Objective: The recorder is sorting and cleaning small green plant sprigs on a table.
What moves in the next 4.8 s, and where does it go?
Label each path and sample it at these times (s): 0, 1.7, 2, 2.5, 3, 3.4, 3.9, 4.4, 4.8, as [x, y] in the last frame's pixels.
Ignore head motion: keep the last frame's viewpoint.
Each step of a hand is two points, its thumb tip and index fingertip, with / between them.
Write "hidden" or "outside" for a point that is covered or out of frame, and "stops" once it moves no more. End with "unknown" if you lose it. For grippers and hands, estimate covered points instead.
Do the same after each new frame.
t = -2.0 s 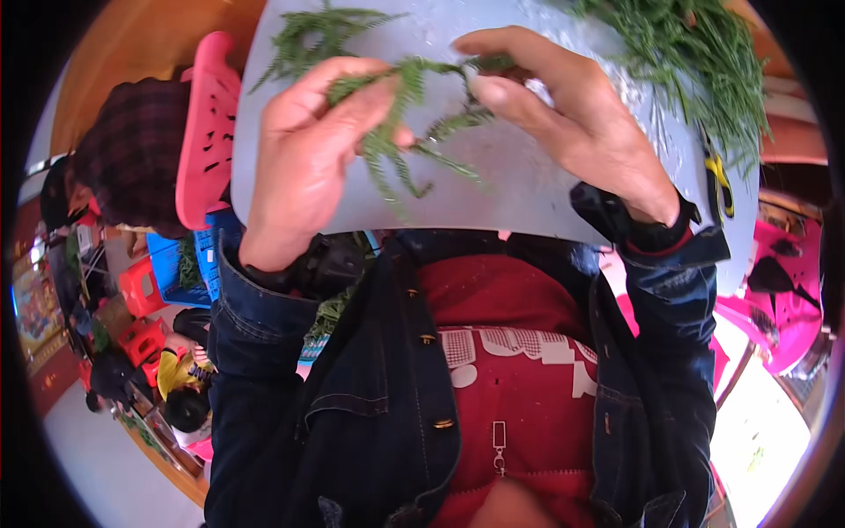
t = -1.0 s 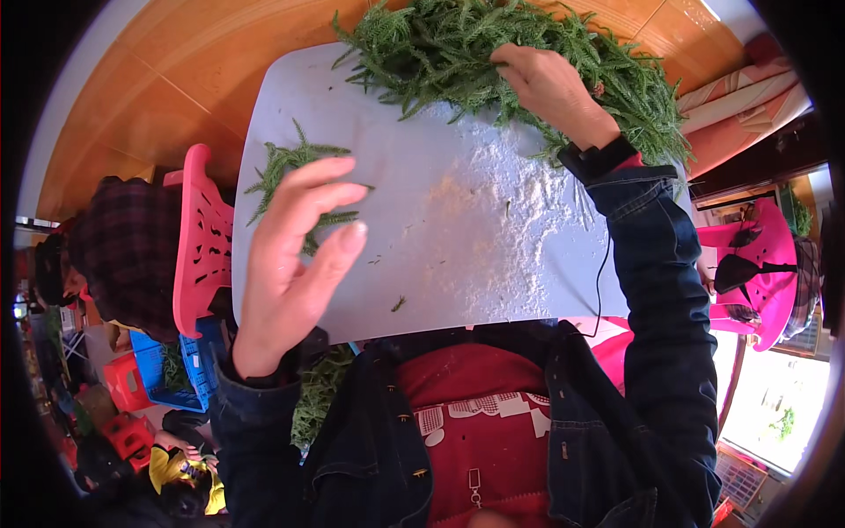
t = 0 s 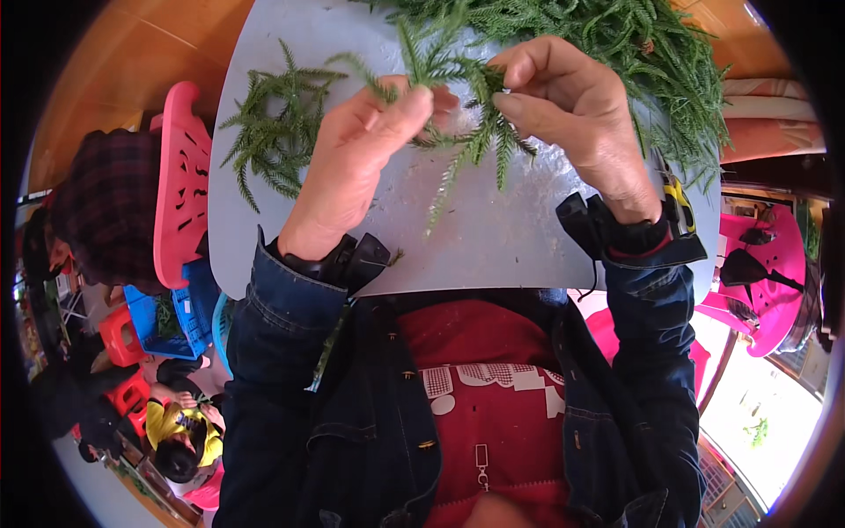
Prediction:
green plant sprig: [465, 79] [465, 87] [465, 89] [481, 94] [475, 117] [470, 125] [480, 130] [477, 108] [476, 103]
left hand: [404, 92]/[430, 100] [434, 99]/[456, 107] [430, 103]/[454, 114] [436, 98]/[461, 105] [421, 92]/[456, 95] [432, 102]/[457, 98] [436, 123]/[452, 115] [451, 111]/[457, 109] [443, 106]/[456, 89]
right hand: [505, 96]/[503, 72] [506, 103]/[511, 102] [508, 108]/[500, 89] [514, 107]/[507, 92] [518, 116]/[513, 103] [501, 114]/[520, 99] [514, 121]/[515, 97] [510, 102]/[529, 90] [499, 99]/[524, 103]

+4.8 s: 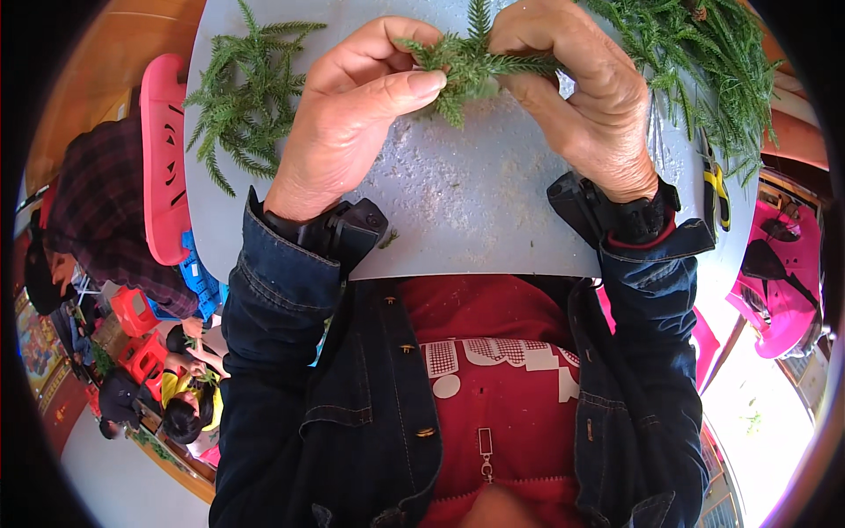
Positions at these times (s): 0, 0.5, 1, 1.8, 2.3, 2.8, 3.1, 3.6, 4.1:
green plant sprig: [465, 66] [456, 68] [452, 99] [485, 110] [477, 87] [447, 82] [457, 55] [474, 33] [493, 101]
left hand: [420, 69]/[441, 44] [393, 72]/[431, 45] [370, 111]/[395, 26] [427, 79]/[423, 51] [430, 73]/[443, 57] [390, 70]/[408, 52] [410, 61]/[425, 68] [420, 50]/[449, 61] [440, 97]/[448, 72]
right hand: [499, 60]/[533, 72] [513, 78]/[493, 46] [516, 104]/[506, 76] [536, 102]/[530, 78] [516, 63]/[506, 42] [488, 44]/[492, 21] [504, 59]/[501, 35] [492, 32]/[500, 23] [534, 105]/[528, 83]

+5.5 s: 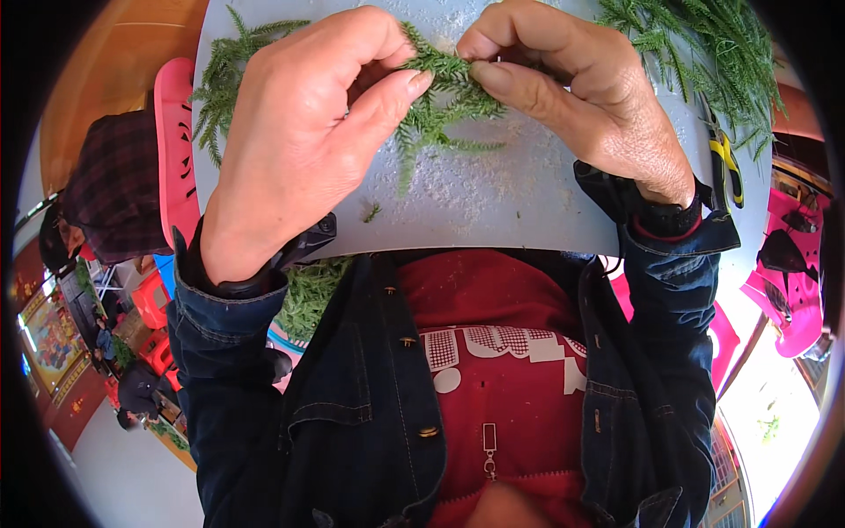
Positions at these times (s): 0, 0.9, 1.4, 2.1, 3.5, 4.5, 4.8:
green plant sprig: [444, 82] [448, 127] [457, 72] [459, 95] [481, 102] [490, 61] [491, 67]
left hand: [418, 82]/[402, 76] [414, 136]/[407, 133] [429, 39]/[414, 33] [444, 81]/[441, 92] [433, 82]/[446, 155] [464, 47]/[465, 22] [459, 49]/[451, 33]
right hand: [490, 73]/[491, 56] [482, 146]/[491, 138] [500, 103]/[532, 95] [488, 81]/[502, 71] [521, 87]/[519, 77] [525, 78]/[514, 43] [522, 87]/[516, 56]

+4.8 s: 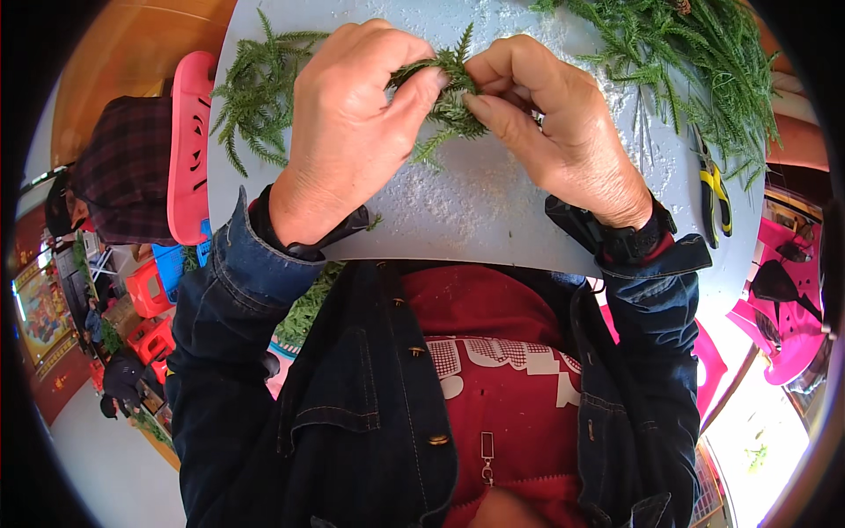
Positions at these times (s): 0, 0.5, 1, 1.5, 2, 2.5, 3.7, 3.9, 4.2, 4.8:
green plant sprig: [454, 87] [450, 99] [453, 95] [466, 91] [476, 76] [472, 68] [477, 74] [481, 76] [492, 81] [487, 117]
left hand: [430, 72]/[422, 58] [421, 83]/[437, 77] [423, 73]/[443, 69] [440, 66]/[453, 54] [456, 89]/[456, 74] [448, 82]/[446, 63] [456, 90]/[456, 83] [459, 97]/[456, 91] [468, 94]/[471, 101] [439, 107]/[477, 109]
right hand: [481, 104]/[476, 77] [486, 109]/[485, 85] [485, 106]/[480, 80] [491, 98]/[498, 77] [485, 92]/[492, 78] [486, 73]/[477, 85] [505, 78]/[481, 67] [510, 82]/[486, 64] [529, 85]/[505, 63] [523, 126]/[508, 108]

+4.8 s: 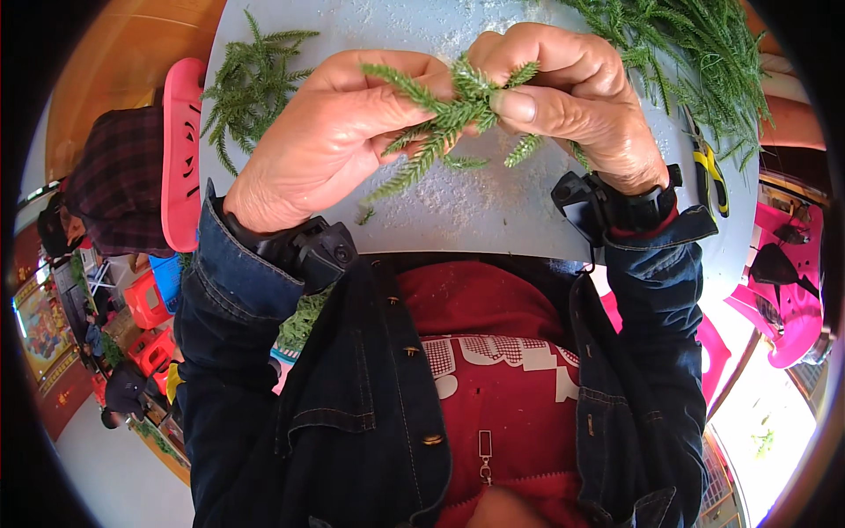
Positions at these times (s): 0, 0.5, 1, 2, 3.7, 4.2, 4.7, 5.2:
green plant sprig: [470, 100] [445, 97] [440, 101] [449, 74] [452, 65] [434, 65] [437, 43] [442, 38]
left hand: [421, 94]/[460, 94] [399, 97]/[440, 96] [417, 111]/[440, 118] [425, 75]/[436, 65] [421, 29]/[444, 76] [413, 54]/[436, 79] [401, 42]/[440, 52] [400, 47]/[439, 31]
right hand: [506, 106]/[490, 91] [478, 86]/[463, 85] [471, 89]/[470, 103] [476, 78]/[480, 84] [490, 66]/[484, 57] [480, 66]/[453, 33] [471, 37]/[456, 32] [485, 45]/[472, 28]

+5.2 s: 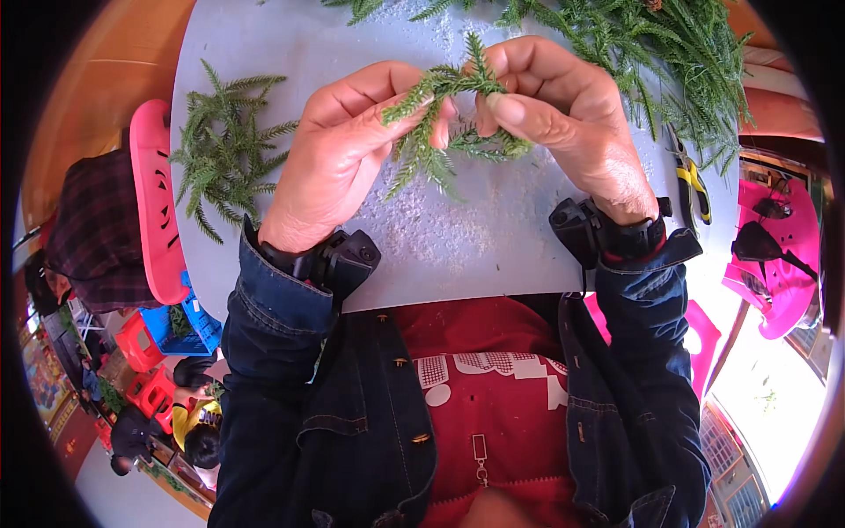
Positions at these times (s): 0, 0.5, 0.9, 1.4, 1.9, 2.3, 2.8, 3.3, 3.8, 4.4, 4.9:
green plant sprig: [452, 90] [461, 85] [458, 81] [459, 86] [460, 86] [463, 96] [463, 89] [447, 115] [449, 128] [475, 130] [489, 135]
left hand: [406, 103]/[448, 81] [418, 99]/[456, 99] [406, 88]/[439, 92] [404, 90]/[436, 108] [422, 91]/[454, 84] [422, 97]/[447, 76] [420, 87]/[454, 87] [408, 87]/[440, 91] [433, 106]/[445, 125] [455, 113]/[473, 126] [482, 120]/[479, 132]
right hand: [501, 101]/[481, 73] [526, 51]/[492, 56] [493, 76]/[486, 62] [510, 92]/[495, 81] [497, 96]/[490, 80] [497, 107]/[497, 96] [496, 89]/[493, 82] [488, 113]/[479, 107] [485, 120]/[478, 112] [507, 112]/[508, 106] [527, 109]/[524, 103]

